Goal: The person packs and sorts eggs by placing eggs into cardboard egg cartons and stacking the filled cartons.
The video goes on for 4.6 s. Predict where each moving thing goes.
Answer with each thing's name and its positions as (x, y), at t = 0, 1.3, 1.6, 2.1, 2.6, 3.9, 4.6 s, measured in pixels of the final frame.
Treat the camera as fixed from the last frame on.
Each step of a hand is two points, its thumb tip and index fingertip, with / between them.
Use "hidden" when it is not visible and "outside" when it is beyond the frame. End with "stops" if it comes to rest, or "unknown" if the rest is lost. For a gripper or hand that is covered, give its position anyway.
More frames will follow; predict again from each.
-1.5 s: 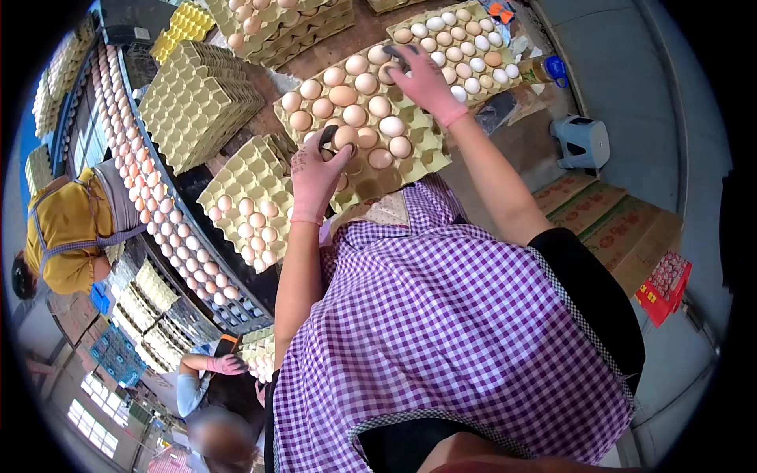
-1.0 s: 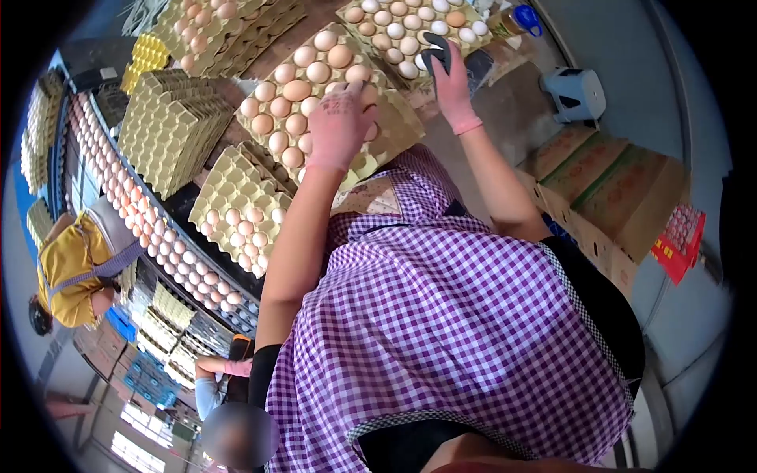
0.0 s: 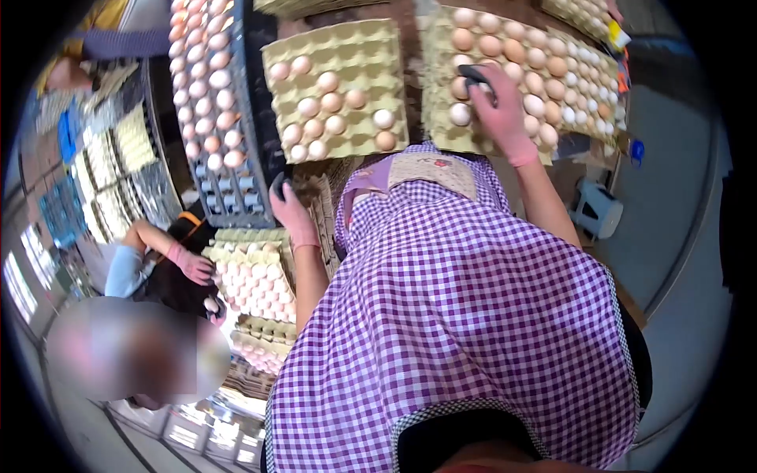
pale pink egg: (292, 134) (329, 120) (335, 102) (367, 83) hidden hidden hidden
light brown egg: (328, 82) (391, 76) (434, 62) (461, 81) hidden hidden hidden
light brown egg: (313, 128) hidden (440, 82) (467, 100) hidden hidden hidden
cream egg: (317, 149) (317, 149) (317, 149) (317, 149) hidden (428, 104) (432, 128)
left hand: (284, 182)/(281, 175) (322, 121)/(330, 111) (331, 77)/(341, 73) (373, 61)/(381, 57) (395, 135)/(394, 114) (426, 145)/(435, 127) (307, 120)/(292, 106)
right hand: (472, 87)/(471, 69) (392, 81)/(398, 64) (447, 66)/(435, 51) (471, 81)/(463, 71) (457, 113)/(456, 108) (456, 121)/(471, 102) (444, 117)/(443, 94)

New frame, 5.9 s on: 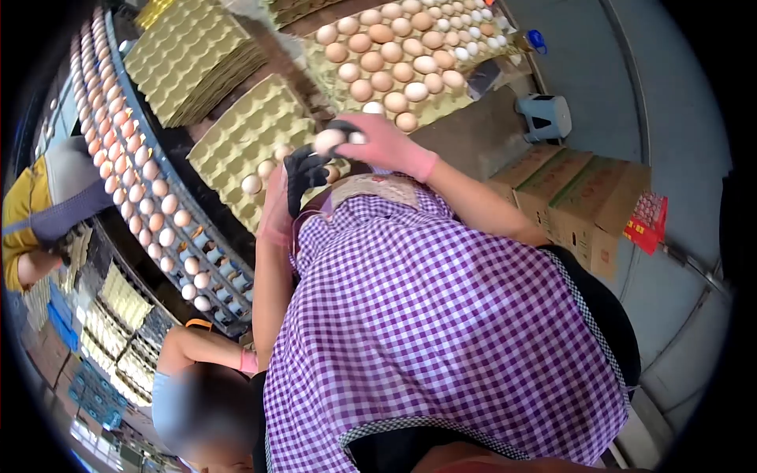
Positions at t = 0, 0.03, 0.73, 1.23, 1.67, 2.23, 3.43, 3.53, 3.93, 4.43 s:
pale pink egg: (328, 141) (343, 135) hidden hidden hidden hidden hidden hidden hidden hidden
pale pink egg: (356, 138) (374, 134) hidden hidden hidden hidden hidden hidden hidden hidden
brown egg: (330, 174) (330, 174) (300, 190) (298, 192) (296, 194) hidden (248, 196) (241, 205) (248, 221) (218, 229)
left hand: (288, 154)/(310, 149) (291, 158)/(313, 151) (274, 231)/(258, 216) (231, 234)/(223, 225) (267, 207)/(251, 191) (235, 198)/(229, 187) (157, 266)/(146, 264) (181, 264)/(172, 261) (205, 296)/(197, 300) (201, 251)/(188, 250)
right hand: (340, 148)/(337, 121) (354, 146)/(354, 119) (312, 200)/(301, 183) (307, 185)/(299, 185) (305, 184)/(301, 173) (265, 178)/(251, 165) (260, 199)/(251, 170) (254, 207)/(244, 180) (259, 218)/(244, 197) (223, 223)/(226, 209)

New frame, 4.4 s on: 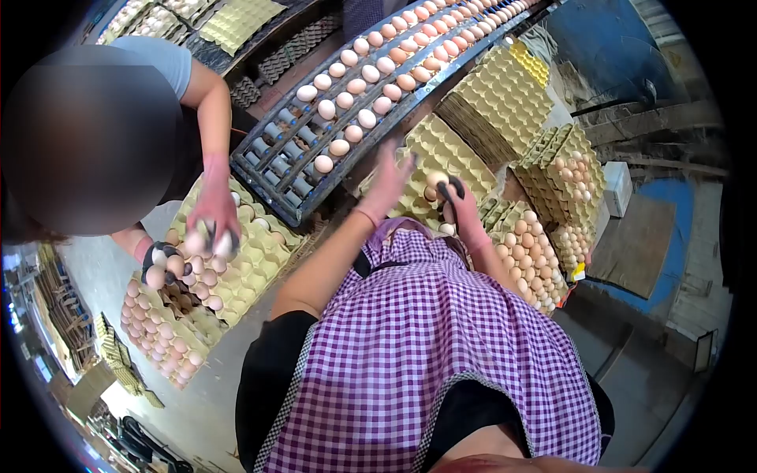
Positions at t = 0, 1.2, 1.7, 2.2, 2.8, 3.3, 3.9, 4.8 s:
white egg: hidden hidden hidden (459, 216) (449, 207) (438, 219) (422, 222) hidden
white egg: (382, 196) (382, 196) (382, 196) (388, 184) (396, 213) (276, 163) hidden hidden
left hand: (412, 158)/(396, 137) (339, 172)/(321, 158) (381, 204)/(378, 180) (387, 182)/(386, 174) (406, 194)/(418, 186) (282, 163)/(267, 156) (275, 165)/(253, 164) (320, 184)/(297, 168)
right hand: (444, 185)/(441, 182) (431, 202)/(428, 189) (447, 225)/(458, 210) (475, 215)/(470, 208) (443, 205)/(437, 191) (430, 204)/(425, 194) (415, 206)/(406, 200) (427, 236)/(443, 205)

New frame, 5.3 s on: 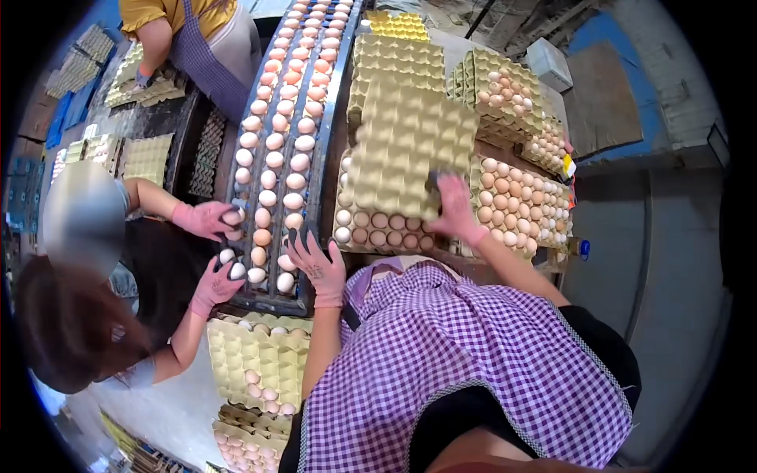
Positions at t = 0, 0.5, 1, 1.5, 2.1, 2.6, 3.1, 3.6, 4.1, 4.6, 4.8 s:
yellow-green cardboard egg tray: (412, 148) (397, 87) (390, 95) stops
stack of filled egg trays: (251, 447) (251, 447) (251, 447) (251, 447) (251, 447) (251, 447) (259, 425) (264, 400) (271, 414) (330, 425) (353, 440)
speckled brown egg: hidden hidden hidden hidden hidden hidden hidden (258, 399) (266, 411) (332, 424) (354, 443)
left hand: (333, 243)/(307, 230) (335, 293)/(308, 288) (354, 272)/(336, 262) (405, 305)/(390, 294) (381, 394)/(367, 389) outside/(345, 460) (295, 453)/(285, 447) unknown
right hand: (431, 219)/(439, 178) (416, 120)/(416, 89) (427, 136)/(437, 112) (414, 264)/(403, 242) (402, 287)/(390, 269) (310, 455)/(295, 457) (204, 415)/(203, 405) (205, 411)/(203, 400) (217, 427)/(213, 416) (279, 445)/(274, 431) (293, 437)/(289, 423)

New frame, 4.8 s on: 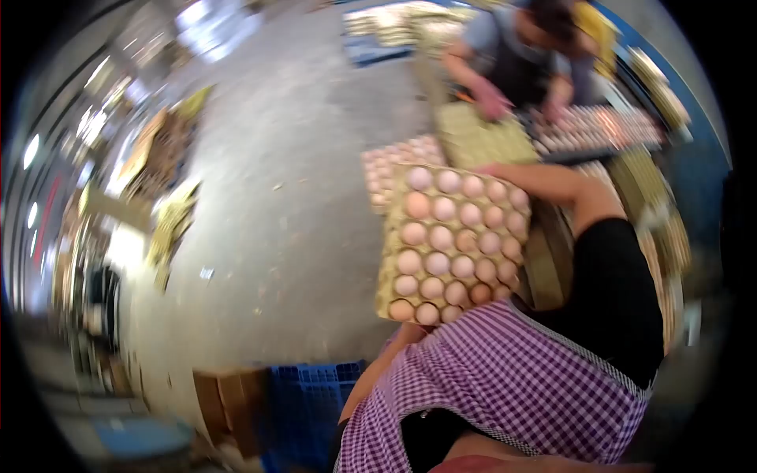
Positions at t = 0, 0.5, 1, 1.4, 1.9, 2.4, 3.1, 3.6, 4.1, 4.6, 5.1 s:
stack of filled egg trays: (455, 246) (480, 256) (501, 246) (505, 248) (502, 246) stops
speckled brown egg: (466, 241) (491, 256) (517, 257) (517, 254) (518, 242) (530, 237) (611, 291) (611, 276) stops
pale pink egg: hidden hidden hidden hidden hidden hidden (558, 266) (558, 266) (570, 278) (581, 288) hidden
left hand: (409, 268)/(415, 260) (435, 249)/(445, 247) (432, 246)/(446, 247) (456, 231)/(466, 236) (459, 226)/(470, 235) (410, 227)/(421, 223) (478, 237)/(484, 210) (472, 230)/(478, 208) (472, 238)/(479, 212) (471, 236)/(478, 211) (472, 231)/(478, 208)
right hand: (449, 175)/(449, 177) (518, 201)/(515, 206) (546, 225)/(542, 230) (548, 226)/(539, 230) (564, 254)/(575, 247) (514, 247)/(531, 246) (610, 302)/(604, 308) (607, 292)/(617, 292) (574, 287)/(578, 277) (577, 293)/(585, 293) (631, 334)/(632, 336)

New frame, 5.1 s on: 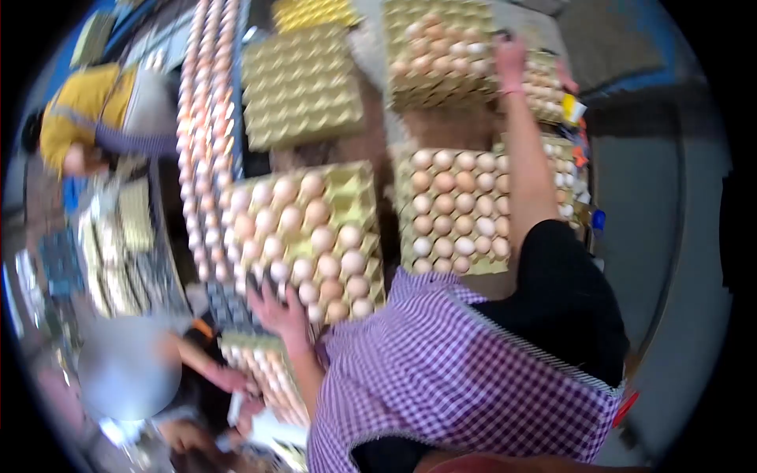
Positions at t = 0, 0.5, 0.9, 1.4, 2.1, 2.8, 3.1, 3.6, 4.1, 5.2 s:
pinkish brown egg: (244, 226) (244, 226) (246, 226) (250, 227) hidden hidden hidden (311, 278) (276, 286) (258, 289)
pale pink egg: (266, 221) (266, 221) (266, 221) (270, 222) (280, 246) (339, 269) (401, 269) (478, 267) hidden hidden
left hand: (288, 287)/(263, 275) (270, 288)/(247, 276) (250, 235)/(242, 217) (246, 238)/(243, 220) (269, 287)/(257, 265) (259, 265)/(249, 240) (263, 263)/(258, 240) (308, 294)/(301, 267) (269, 305)/(265, 271) (240, 322)/(242, 315)
right hand: (496, 38)/(499, 36) (421, 111)/(421, 95) (284, 234)/(275, 209) (273, 233)/(266, 214) (283, 252)/(284, 235) (347, 280)/(344, 265) (346, 282)/(343, 265) (477, 275)/(498, 263) (481, 272)/(502, 262) (345, 150)/(355, 99)

